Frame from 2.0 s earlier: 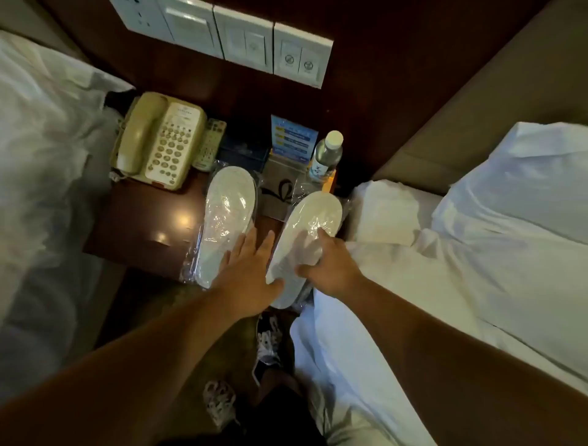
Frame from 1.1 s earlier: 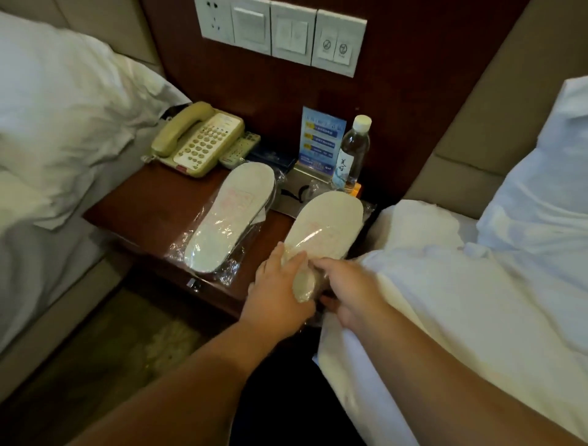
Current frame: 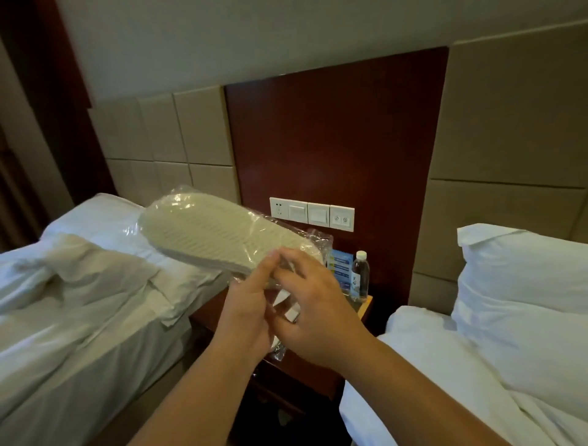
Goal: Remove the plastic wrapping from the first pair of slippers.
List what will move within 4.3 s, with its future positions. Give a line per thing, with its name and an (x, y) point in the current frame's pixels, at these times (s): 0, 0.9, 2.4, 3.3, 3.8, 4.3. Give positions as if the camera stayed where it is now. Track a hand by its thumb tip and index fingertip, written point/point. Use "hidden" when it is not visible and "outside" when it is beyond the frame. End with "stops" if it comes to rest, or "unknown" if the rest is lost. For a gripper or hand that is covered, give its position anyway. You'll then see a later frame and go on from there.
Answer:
plain white pair of slippers: (225, 237) (193, 267) (208, 269) (224, 267) (237, 275) (246, 286)
clear plastic wrapper: (230, 239) (204, 269) (221, 271) (221, 269) (211, 268) (186, 261)
left hand: (279, 251)/(283, 255) (245, 274)/(253, 272) (255, 287)/(257, 282) (233, 270)/(226, 260) (222, 264)/(206, 255) (198, 262)/(186, 254)
right hand: (265, 310)/(261, 260) (306, 259)/(309, 255) (304, 284)/(295, 261) (282, 305)/(291, 255) (292, 302)/(294, 270) (289, 300)/(288, 277)

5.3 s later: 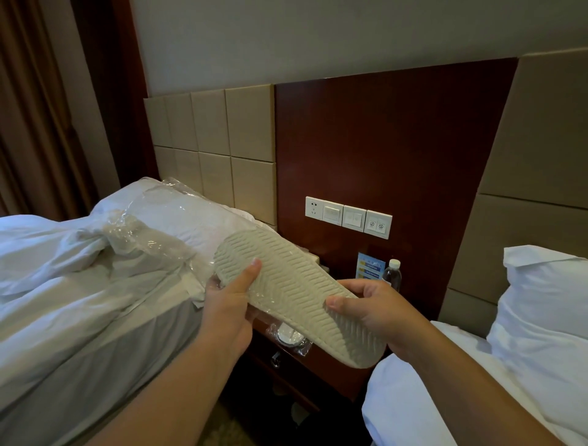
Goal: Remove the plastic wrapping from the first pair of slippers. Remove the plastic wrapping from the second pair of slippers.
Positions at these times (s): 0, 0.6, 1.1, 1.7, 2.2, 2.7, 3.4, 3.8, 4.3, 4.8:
plain white pair of slippers: (299, 296) (316, 307) (381, 323) (410, 320) (376, 320) (362, 326) stops
white slipper with dark trim: (290, 335) (290, 335) (290, 335) (290, 335) (290, 335) (290, 335) (314, 303) (311, 283) (312, 255) (279, 240)
white slipper with dark trim: hidden hidden hidden hidden hidden hidden hidden (317, 290) (318, 261) hidden
clear plastic wrapper: (198, 241) (205, 226) (255, 232) (324, 368) (330, 390) (330, 390) (330, 390) (330, 390) (330, 390) hidden
clear plastic wrapper: (290, 340) (290, 340) (290, 340) (290, 340) (290, 340) (290, 340) (313, 306) (313, 286) (314, 269) (280, 253)
left hand: (263, 267)/(245, 262) (283, 285)/(271, 280) (302, 277)/(297, 276) (338, 353)/(331, 327) (338, 361)/(329, 344) (330, 355)/(325, 339) (308, 341)/(281, 308) (309, 304)/(307, 310) (315, 297)/(319, 303) (301, 267)/(306, 282)
right hand: (324, 298)/(322, 286) (339, 314)/(336, 305) (394, 331)/(390, 324) (424, 328)/(419, 344) (378, 331)/(383, 332) (359, 359)/(377, 323) (350, 362)/(345, 349) (330, 331)/(337, 321) (309, 301)/(320, 275) (297, 310)/(298, 280)

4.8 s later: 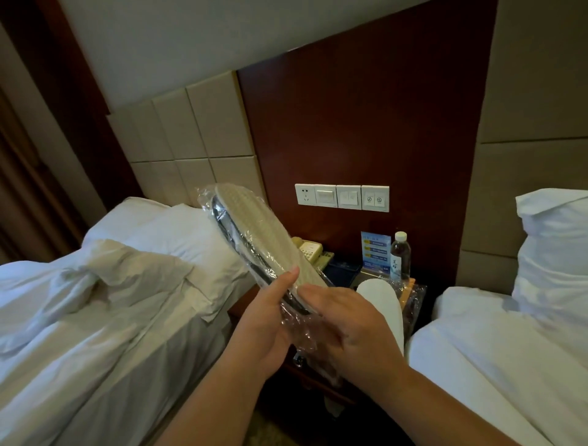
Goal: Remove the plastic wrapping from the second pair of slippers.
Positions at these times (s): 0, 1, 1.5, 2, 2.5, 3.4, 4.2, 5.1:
white slipper with dark trim: (266, 246) (260, 292) (263, 292) (259, 295) (240, 289) (234, 297) (261, 307) (293, 331)
clear plastic wrapper: (271, 262) (278, 314) (276, 312) (275, 315) (261, 305) (231, 306) (222, 300) (212, 296)
left hand: (299, 270)/(310, 282) (280, 312)/(284, 317) (282, 318)/(282, 313) (278, 325)/(280, 320) (269, 316)/(266, 307) (238, 309)/(241, 301) (224, 306)/(211, 294) (218, 311)/(231, 308)
right hand: (304, 319)/(299, 285) (334, 310)/(323, 298) (361, 279)/(358, 269) (351, 290)/(353, 288) (336, 321)/(353, 321) (307, 318)/(313, 280) (336, 308)/(323, 289) (330, 339)/(323, 309)

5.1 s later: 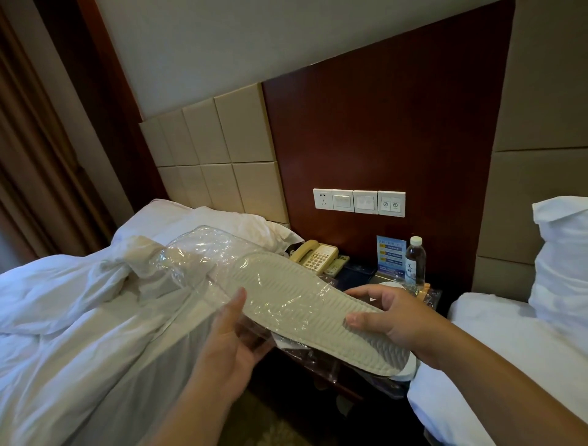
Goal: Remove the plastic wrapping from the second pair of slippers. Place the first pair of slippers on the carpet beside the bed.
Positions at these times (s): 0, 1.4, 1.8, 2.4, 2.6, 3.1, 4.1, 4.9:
white slipper with dark trim: (314, 313) (345, 342) (370, 347) (397, 311) (402, 312) (383, 300) (306, 293) (283, 301)
white slipper with dark trim: hidden hidden hidden (398, 339) (403, 340) (383, 325) (332, 287) (353, 287)
clear plastic wrapper: (243, 280) (228, 282) (272, 282) (326, 284) (276, 299) stops
left hand: (248, 294)/(256, 295) (271, 319)/(262, 314) (281, 320)/(260, 310) (321, 315)/(309, 318) (325, 309)/(314, 329) (342, 313)/(338, 310) (322, 317)/(315, 287) (278, 322)/(280, 297)
right hand: (347, 323)/(340, 298) (372, 345)/(362, 322) (397, 351)/(386, 332) (419, 318)/(417, 307) (424, 319)/(421, 309) (402, 310)/(413, 291) (339, 333)/(343, 296) (361, 312)/(354, 291)

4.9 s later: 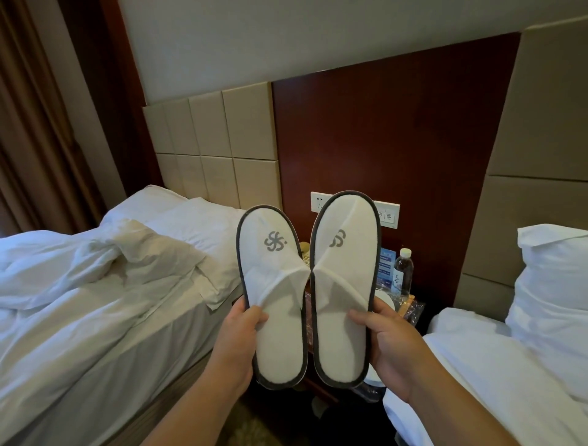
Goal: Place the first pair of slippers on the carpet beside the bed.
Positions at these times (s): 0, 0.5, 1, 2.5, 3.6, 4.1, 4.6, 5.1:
white slipper with dark trim: (274, 296) (279, 356) (348, 271) (311, 283) (305, 296) (312, 290) (326, 285) (340, 290)
white slipper with dark trim: (344, 289) (309, 301) (312, 289) (271, 288) (252, 312) (252, 309) (257, 304) (255, 303)
left hand: (268, 316)/(271, 292) (284, 308)/(297, 294) (322, 319)/(324, 305) (264, 314)/(261, 321) (282, 299)/(272, 298) (281, 297)/(264, 267) (291, 321)/(277, 325) (258, 323)/(256, 307)
right hand: (349, 313)/(344, 293) (322, 317)/(311, 304) (326, 298)/(320, 291) (285, 311)/(288, 303) (291, 311)/(286, 303) (287, 308)/(287, 287) (307, 304)/(310, 309) (332, 323)/(338, 306)

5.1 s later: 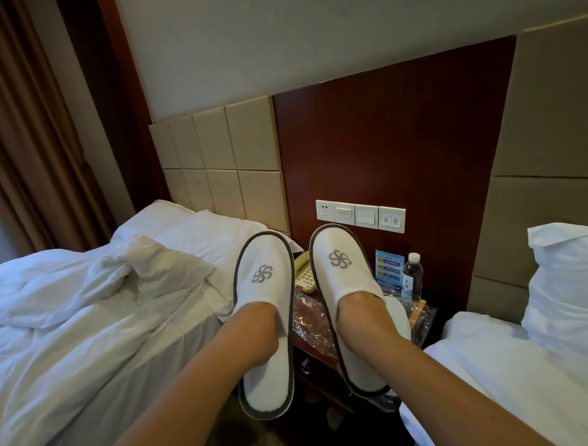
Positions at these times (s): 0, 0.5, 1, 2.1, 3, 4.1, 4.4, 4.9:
white slipper with dark trim: (350, 299) (335, 312) (338, 292) (336, 271) (265, 274) (206, 281) (171, 289) (141, 321)
white slipper with dark trim: (266, 315) (265, 318) (277, 306) (291, 318) (251, 354) (213, 375) (185, 385) (139, 398)
left hand: (270, 335)/(267, 319) (280, 336)/(269, 324) (297, 319)/(282, 312) (257, 298)/(263, 293) (161, 276)/(183, 296) (79, 311)/(128, 317) (54, 334)/(103, 340) (17, 360)/(72, 379)
right hand: (343, 332)/(348, 315) (326, 334)/(332, 330) (329, 321)/(341, 310) (312, 293)/(314, 280) (239, 311)/(228, 276) (190, 328)/(171, 317) (139, 356)/(127, 359) (109, 364)/(125, 367)

